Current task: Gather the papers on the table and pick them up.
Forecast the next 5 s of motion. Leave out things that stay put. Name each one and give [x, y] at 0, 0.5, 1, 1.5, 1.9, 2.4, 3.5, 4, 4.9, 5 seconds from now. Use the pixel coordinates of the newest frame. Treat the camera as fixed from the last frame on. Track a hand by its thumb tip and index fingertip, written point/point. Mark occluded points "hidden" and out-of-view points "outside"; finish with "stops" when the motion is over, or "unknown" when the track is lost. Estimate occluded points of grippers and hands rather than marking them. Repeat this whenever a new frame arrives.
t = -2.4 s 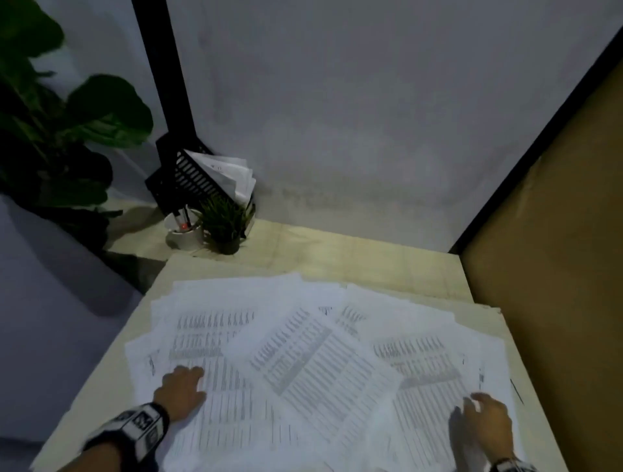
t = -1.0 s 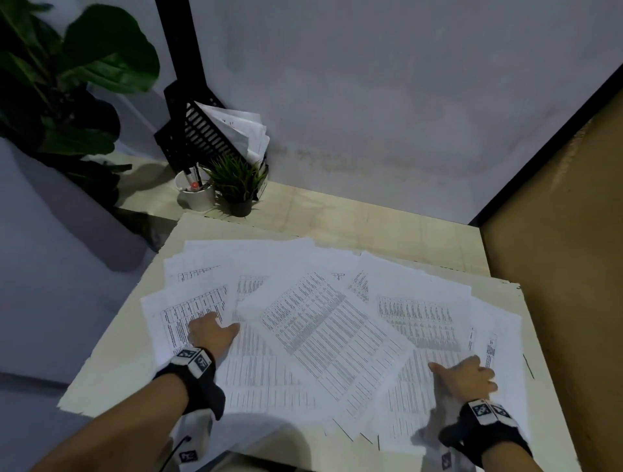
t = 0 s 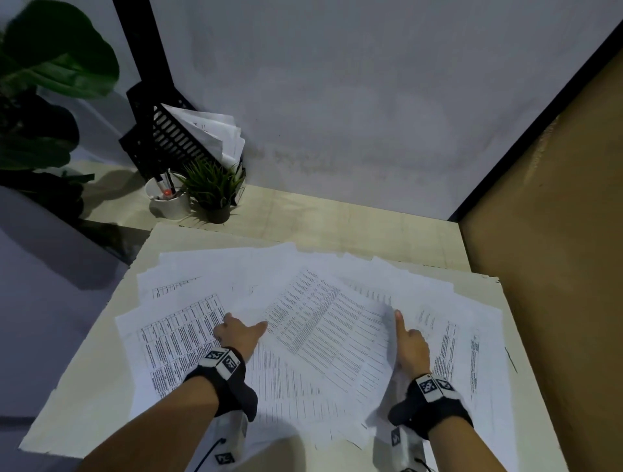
stack of printed papers: [326, 341] [329, 325] [322, 342] [313, 333] [314, 332] [318, 328] [346, 334] [355, 289] [359, 304] [357, 303]
left hand: [268, 324]/[230, 319] [278, 320]/[242, 315] [278, 326]/[235, 320] [282, 328]/[269, 325] [285, 331]/[272, 325] [270, 329]/[249, 316] [298, 334]/[300, 318] [320, 293]/[316, 274] [320, 305]/[315, 272] [323, 305]/[317, 277]
right hand: [399, 308]/[396, 340] [385, 336]/[391, 338] [386, 348]/[438, 351] [361, 338]/[378, 330] [350, 317]/[366, 326] [361, 329]/[366, 321] [395, 361]/[392, 354] [402, 314]/[404, 300] [393, 295]/[408, 268] [388, 298]/[403, 269]

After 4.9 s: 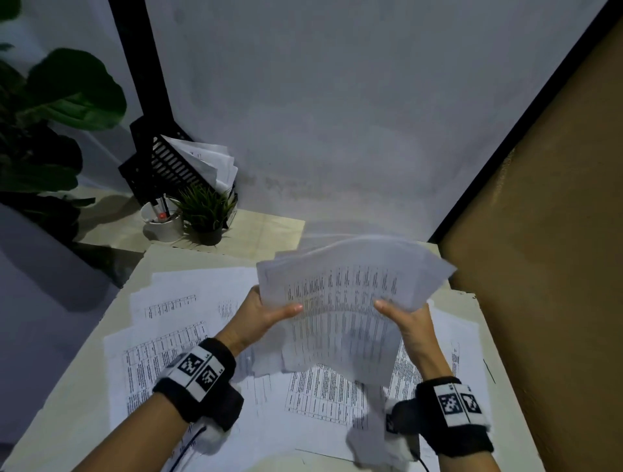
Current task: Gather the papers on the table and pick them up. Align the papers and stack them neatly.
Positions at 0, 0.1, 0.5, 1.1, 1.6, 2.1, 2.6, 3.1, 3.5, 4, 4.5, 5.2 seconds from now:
stack of printed papers: [341, 311] [338, 310] [335, 305] [330, 308] [331, 302] [323, 295] [317, 307] [308, 319] [256, 340] [259, 339] [255, 348] [322, 289]
bunch of printed sheets: [409, 365] [409, 365] [409, 365] [409, 365] [409, 365] [409, 365] [409, 365] [409, 365] [406, 364] [369, 355] [378, 353] [433, 274]
left hand: [305, 310]/[301, 283] [307, 310]/[303, 288] [307, 295]/[298, 270] [303, 299]/[297, 282] [295, 291]/[300, 278] [296, 296]/[291, 285] [279, 305]/[276, 296] [269, 314]/[273, 323] [221, 335]/[224, 341] [226, 337]/[228, 340] [219, 347]/[221, 341] [285, 283]/[287, 276]
right hand: [371, 304]/[385, 279] [367, 306]/[380, 281] [367, 298]/[377, 280] [357, 305]/[368, 293] [364, 295]/[371, 282] [348, 299]/[352, 289] [340, 316]/[343, 306] [348, 321]/[347, 316] [415, 384]/[451, 388] [358, 372]/[400, 352] [400, 369]/[398, 364] [446, 299]/[445, 299]

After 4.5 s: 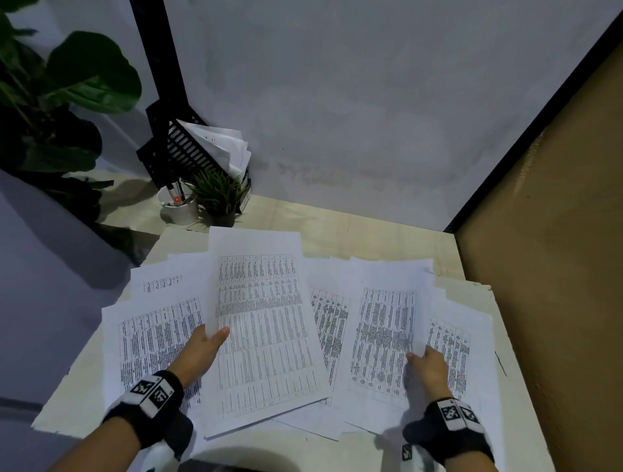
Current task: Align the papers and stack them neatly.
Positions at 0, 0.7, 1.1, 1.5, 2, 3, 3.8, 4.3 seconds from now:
stack of printed papers: [263, 329] [328, 273] [330, 266] [327, 264] [331, 274] [309, 286] [305, 290] [308, 284]
bunch of printed sheets: [385, 341] [456, 265] [460, 252] hidden hidden hidden hidden hidden
left hand: [228, 326]/[230, 322] [291, 266]/[294, 260] [288, 262]/[288, 239] [294, 270]/[283, 252] [282, 282]/[278, 252] [266, 250]/[282, 246] [250, 234]/[279, 230] [272, 265]/[269, 242]
right hand: [407, 357]/[405, 352] [456, 287]/[455, 288] [377, 284]/[377, 286] [360, 292]/[371, 278] [368, 288]/[377, 269] [358, 254]/[350, 255] [379, 247]/[354, 250] [350, 248]/[351, 245]

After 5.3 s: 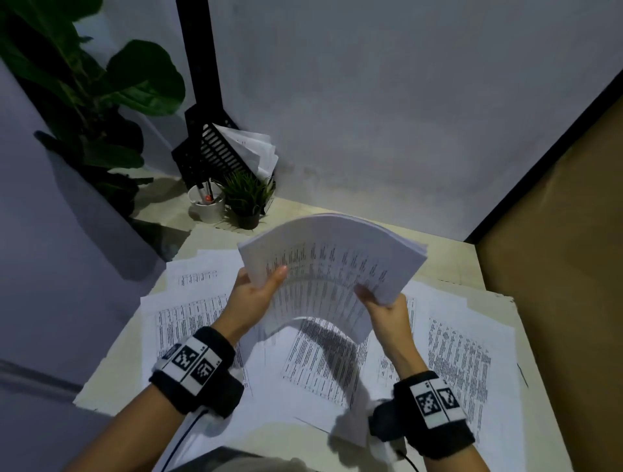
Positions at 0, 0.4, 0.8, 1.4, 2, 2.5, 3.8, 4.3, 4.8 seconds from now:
stack of printed papers: [324, 274] [333, 286] [352, 291] [354, 290] [360, 299] [355, 308] [333, 272] [327, 258] [332, 255]
bunch of printed sheets: [190, 336] [190, 336] [210, 348] [221, 346] [224, 332] [242, 347] [270, 262] [294, 259] hidden
left hand: [283, 267]/[286, 264] [235, 309]/[230, 294] [197, 362]/[155, 346] [211, 354]/[191, 358] [206, 320]/[212, 321] [231, 340]/[224, 333] [273, 278]/[269, 259] [286, 278]/[282, 257] [301, 270]/[297, 257]
right hand: [354, 288]/[359, 281] [364, 287]/[361, 289] [381, 293]/[381, 294] [381, 295]/[382, 298] [388, 298]/[390, 306] [385, 305]/[386, 311] [379, 282]/[370, 289] [426, 263]/[385, 265] [354, 278]/[364, 259]

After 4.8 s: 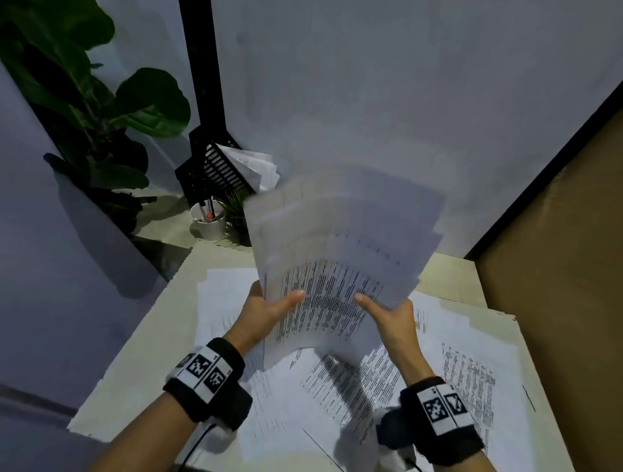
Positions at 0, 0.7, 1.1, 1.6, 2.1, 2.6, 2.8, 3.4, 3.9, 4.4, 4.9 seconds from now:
stack of printed papers: [333, 274] [329, 299] [323, 304] [321, 304] [319, 316] [311, 284] [295, 286] [280, 288] [257, 280] [262, 289] [273, 295]
bunch of printed sheets: [346, 387] [346, 387] [346, 387] [346, 387] [346, 387] [346, 387] [346, 387] [362, 373] [365, 375] [433, 355] [442, 320]
left hand: [303, 290]/[298, 277] [302, 269]/[297, 263] [275, 253]/[294, 246] [295, 281]/[292, 276] [297, 314]/[289, 303] [282, 291]/[280, 304] [262, 295]/[256, 314] [251, 300]/[255, 307] [234, 295]/[238, 303] [238, 298]/[235, 310] [253, 294]/[250, 296]
right hand: [355, 298]/[365, 279] [390, 267]/[376, 270] [391, 258]/[374, 258] [353, 290]/[358, 284] [350, 318]/[349, 316] [414, 342]/[427, 340] [412, 371]/[457, 382] [395, 380]/[412, 384] [388, 376]/[396, 375] [463, 364]/[471, 366] [469, 326]/[469, 325]

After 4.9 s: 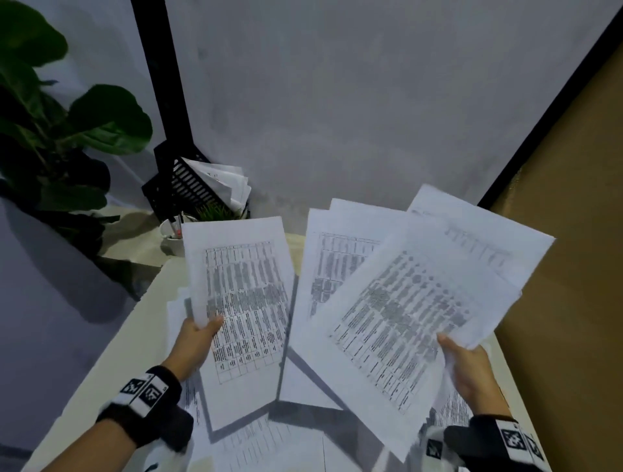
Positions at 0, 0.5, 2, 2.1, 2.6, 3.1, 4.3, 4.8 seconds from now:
stack of printed papers: [243, 311] [277, 315] [298, 314] [296, 316] [295, 321] [288, 331] [288, 302] [280, 302]
bunch of printed sheets: [401, 329] [299, 333] hidden hidden hidden hidden hidden hidden
bunch of printed sheets: [453, 407] [453, 407] [453, 407] [453, 407] [453, 407] [453, 407] [431, 404] [425, 397]
left hand: [222, 313]/[219, 315] [251, 316]/[249, 321] [266, 278]/[271, 268] [247, 264]/[272, 260] [270, 280]/[273, 263] [262, 323]/[257, 302] [254, 325]/[253, 336] [248, 323]/[248, 331]
right hand: [437, 329]/[439, 327] [347, 333]/[348, 327] [349, 278]/[343, 276] [363, 264]/[343, 280] [340, 290]/[347, 275] [317, 329]/[323, 309] [448, 427]/[495, 445] [445, 428]/[482, 439]

